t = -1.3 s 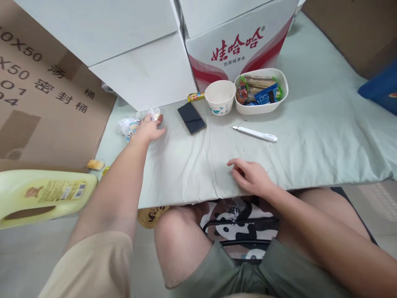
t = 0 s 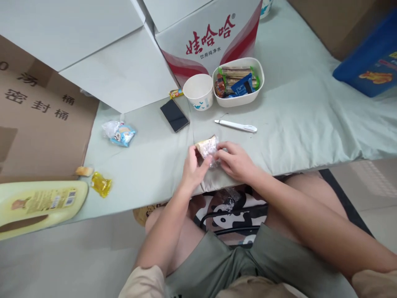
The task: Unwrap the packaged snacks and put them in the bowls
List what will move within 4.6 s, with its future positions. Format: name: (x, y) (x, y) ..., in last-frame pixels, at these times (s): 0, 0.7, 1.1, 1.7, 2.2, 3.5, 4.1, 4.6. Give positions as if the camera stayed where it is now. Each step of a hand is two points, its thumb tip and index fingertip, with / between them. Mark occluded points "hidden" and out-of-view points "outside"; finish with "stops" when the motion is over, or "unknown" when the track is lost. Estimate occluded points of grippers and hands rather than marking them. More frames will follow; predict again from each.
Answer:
yellow snack packet: (207, 148) (184, 145) (191, 145) (207, 154) (213, 157) (208, 160) (209, 171) (219, 170)
clear plastic wrap: (208, 148) (188, 144) (195, 144) (210, 152) (201, 151) (193, 158) (200, 175) (204, 167)
white utility knife: (236, 126) (238, 135) (214, 149) (233, 138) (236, 140) stops
left hand: (212, 154)/(204, 148) (194, 154)/(176, 144) (200, 155)/(184, 142) (205, 159)/(197, 153) (184, 152)/(181, 150) (164, 170)/(162, 171) (187, 164)/(179, 162) (203, 155)/(202, 159)
right hand: (221, 160)/(213, 160) (243, 140)/(239, 137) (224, 154)/(217, 152) (243, 141)/(236, 136) (224, 160)/(216, 155) (244, 165)/(236, 165) (221, 197)/(215, 195) (221, 178)/(216, 156)

